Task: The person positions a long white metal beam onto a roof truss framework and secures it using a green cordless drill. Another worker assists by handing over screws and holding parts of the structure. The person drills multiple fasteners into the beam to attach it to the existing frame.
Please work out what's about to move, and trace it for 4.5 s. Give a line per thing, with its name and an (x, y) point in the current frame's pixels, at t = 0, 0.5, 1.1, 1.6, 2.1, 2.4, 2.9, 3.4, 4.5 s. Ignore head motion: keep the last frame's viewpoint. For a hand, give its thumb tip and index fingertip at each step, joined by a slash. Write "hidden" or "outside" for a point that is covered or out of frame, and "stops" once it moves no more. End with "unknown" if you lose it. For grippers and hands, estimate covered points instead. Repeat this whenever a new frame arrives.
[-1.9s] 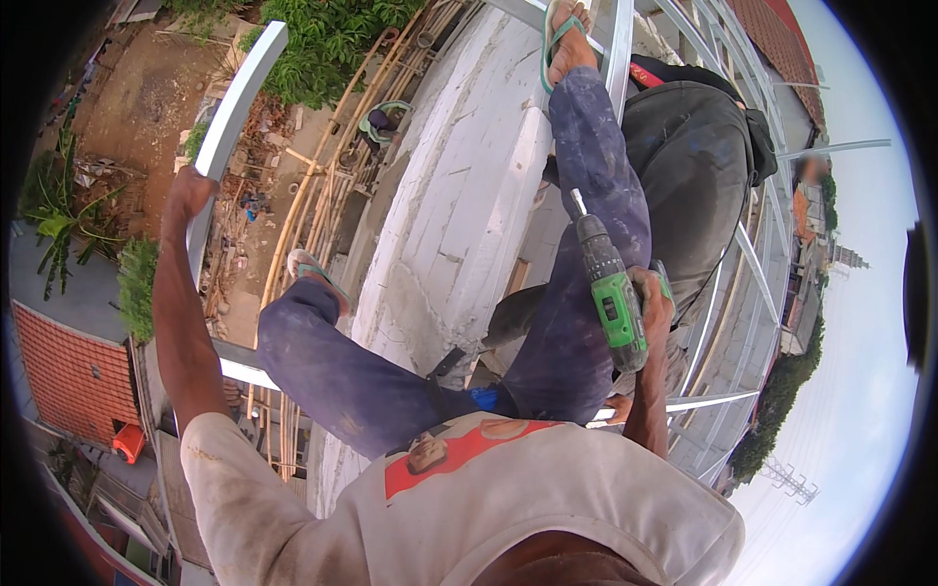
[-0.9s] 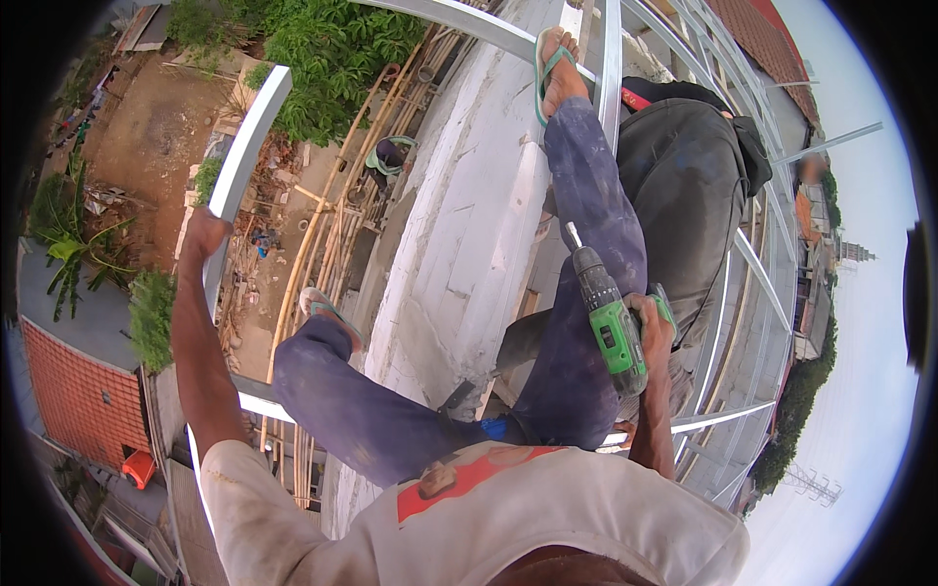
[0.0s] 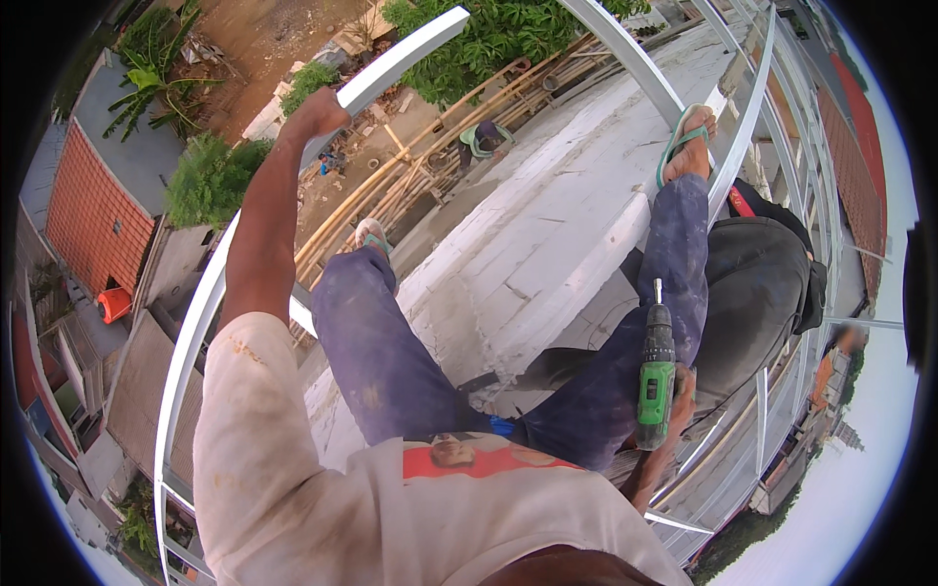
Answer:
left hand: (341, 123)/(330, 118) (339, 122)/(326, 116) (337, 121)/(324, 114) (324, 108)/(318, 108) (313, 108)/(305, 107) stops

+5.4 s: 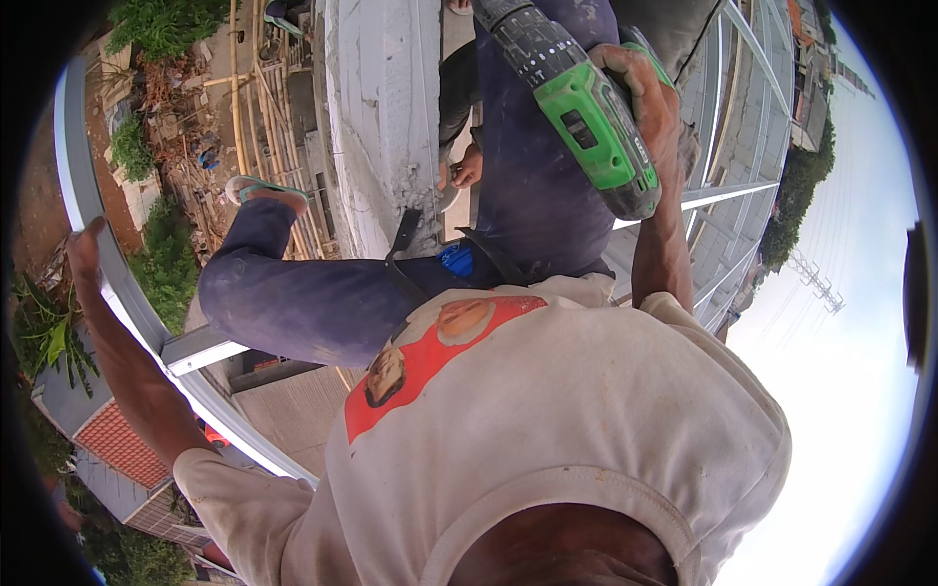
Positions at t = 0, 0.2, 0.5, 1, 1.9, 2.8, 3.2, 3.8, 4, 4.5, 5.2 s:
green cordless drill: (585, 117) (587, 118) (591, 120) (579, 125) (587, 126) (735, 100) (721, 93) (742, 83) (744, 93) (735, 96) (625, 114)
right hand: (571, 95)/(592, 56) (572, 95)/(594, 58) (576, 97)/(596, 60) (571, 104)/(594, 65) (596, 118)/(618, 80) (696, 94)/(708, 87) (681, 91)/(699, 80) (697, 69)/(696, 57) (699, 79)/(703, 66) (683, 87)/(684, 71) (593, 122)/(623, 92)

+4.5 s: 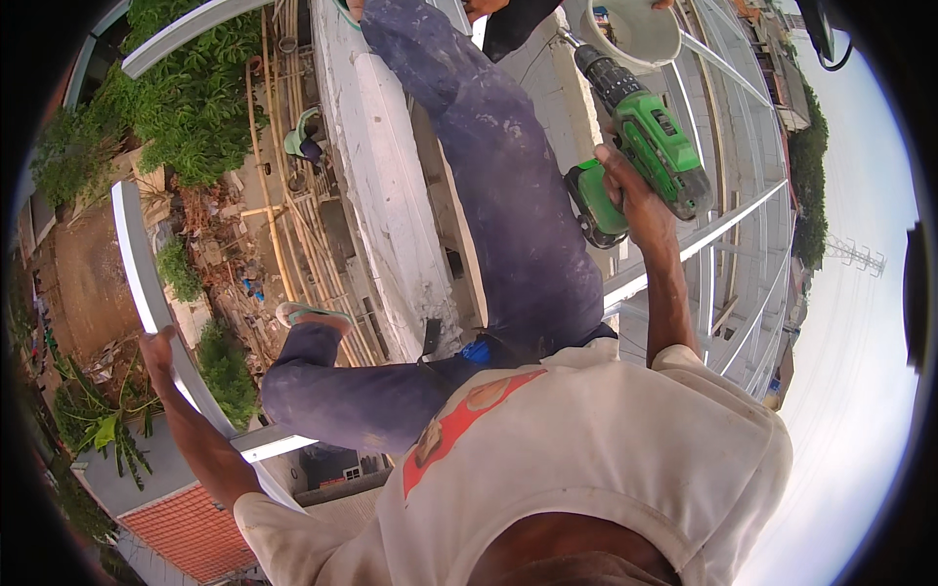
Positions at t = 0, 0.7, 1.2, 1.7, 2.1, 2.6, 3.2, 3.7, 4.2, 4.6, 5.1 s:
green cordless drill: (651, 129) (570, 193) (541, 187) (534, 182) (536, 181) (564, 167) (647, 102) (650, 106) (666, 119) (666, 134) outside
right hand: (602, 148)/(605, 130) (545, 210)/(563, 174) (548, 209)/(560, 167) (543, 209)/(555, 166) (541, 209)/(553, 164) (552, 196)/(565, 154) (599, 113)/(615, 92) (597, 115)/(600, 111) (605, 112)/(605, 108) (598, 130)/(606, 118) (493, 58)/outside

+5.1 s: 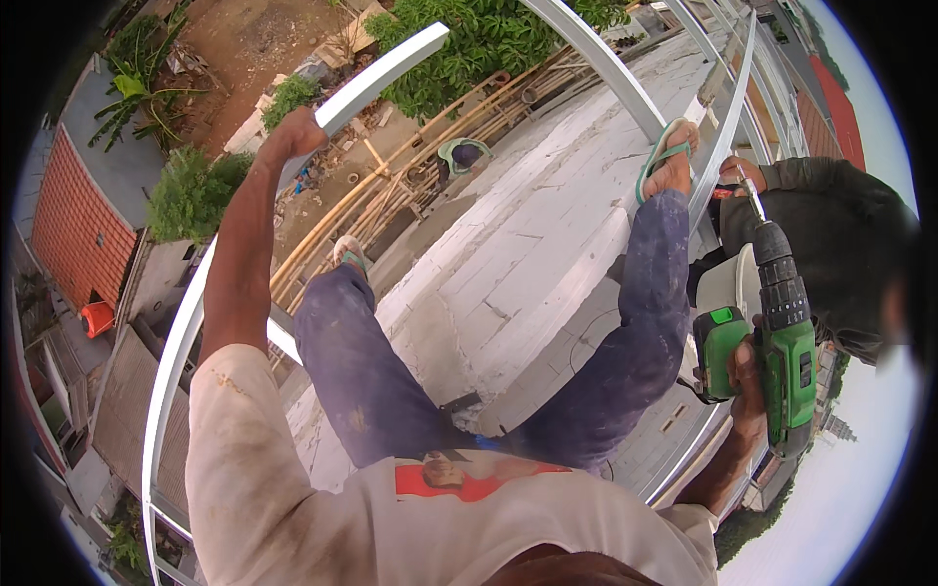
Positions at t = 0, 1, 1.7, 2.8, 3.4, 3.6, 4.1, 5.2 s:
green cordless drill: (787, 352) (332, 103) (317, 98) (303, 96) (315, 95) (316, 100) (315, 101) (329, 100)
left hand: (318, 143)/(310, 136) (357, 136)/(359, 134) (347, 141)/(356, 131) (350, 143)/(355, 127) (362, 142)/(369, 121) (362, 135)/(369, 111) (360, 121)/(361, 119) (364, 120)/(369, 105)
right hand: (737, 346)/(751, 307) (336, 154)/(346, 140) (324, 152)/(337, 137) (320, 146)/(319, 124) (329, 138)/(323, 119) (343, 138)/(330, 127) (341, 132)/(323, 129) (375, 119)/(319, 123)

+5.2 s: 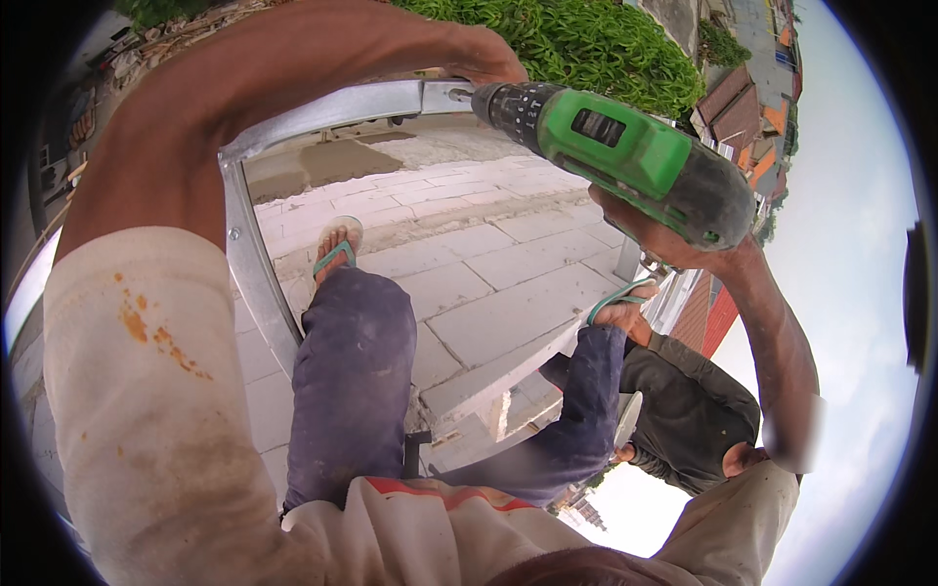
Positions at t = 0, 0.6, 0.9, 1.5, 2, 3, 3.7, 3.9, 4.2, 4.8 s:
green cordless drill: (613, 149) (611, 136) (618, 156) (577, 157) (568, 97) (624, 461) (605, 465) stops
left hand: (493, 99)/(505, 87) (497, 103)/(513, 92) (533, 105)/(531, 106) (499, 100)/(492, 93) (504, 99)/(494, 104) (513, 79)/(508, 41) (481, 59)/(485, 26) (488, 63)/(507, 36) (498, 71)/(513, 42) (449, 78)/(453, 40)
right hand: (616, 216)/(594, 164) (612, 204)/(595, 150) (616, 222)/(609, 137) (591, 212)/(573, 120) (592, 162)/(580, 98) (620, 442)/(623, 431) (605, 451)/(610, 443) (602, 453)/(606, 446) (606, 454)/(611, 447) (610, 452)/(613, 444)

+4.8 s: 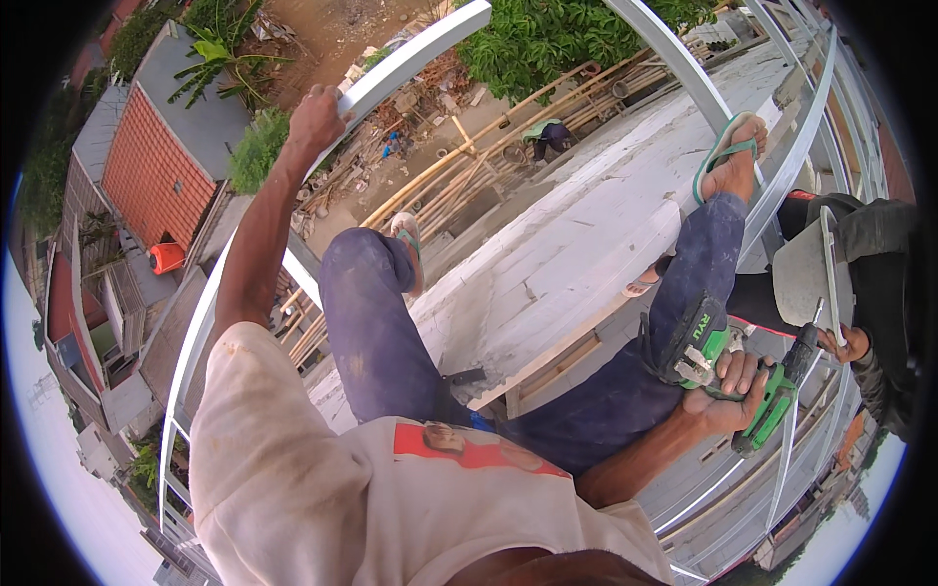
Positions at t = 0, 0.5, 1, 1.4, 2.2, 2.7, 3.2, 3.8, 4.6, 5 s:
green cordless drill: (771, 398) (775, 392) (774, 393) (768, 400) (787, 337) (585, 89) (459, 21) (443, 11) (440, 6) (438, 1)
left hand: (350, 112)/(337, 97) (289, 191)/(273, 181) (294, 197)/(275, 179) (290, 190)/(272, 170) (362, 107)/(334, 92) (386, 97)/(384, 98) (388, 99)/(385, 97) (388, 99)/(397, 101) stops
right hand: (765, 374)/(769, 359) (769, 364)/(769, 356) (770, 363)/(770, 353) (764, 374)/(766, 365) (749, 311)/(753, 281) (537, 129)/(547, 116) (449, 68)/(457, 61) (445, 55)/(456, 48) (464, 39)/(461, 32) (467, 35)/(467, 28)

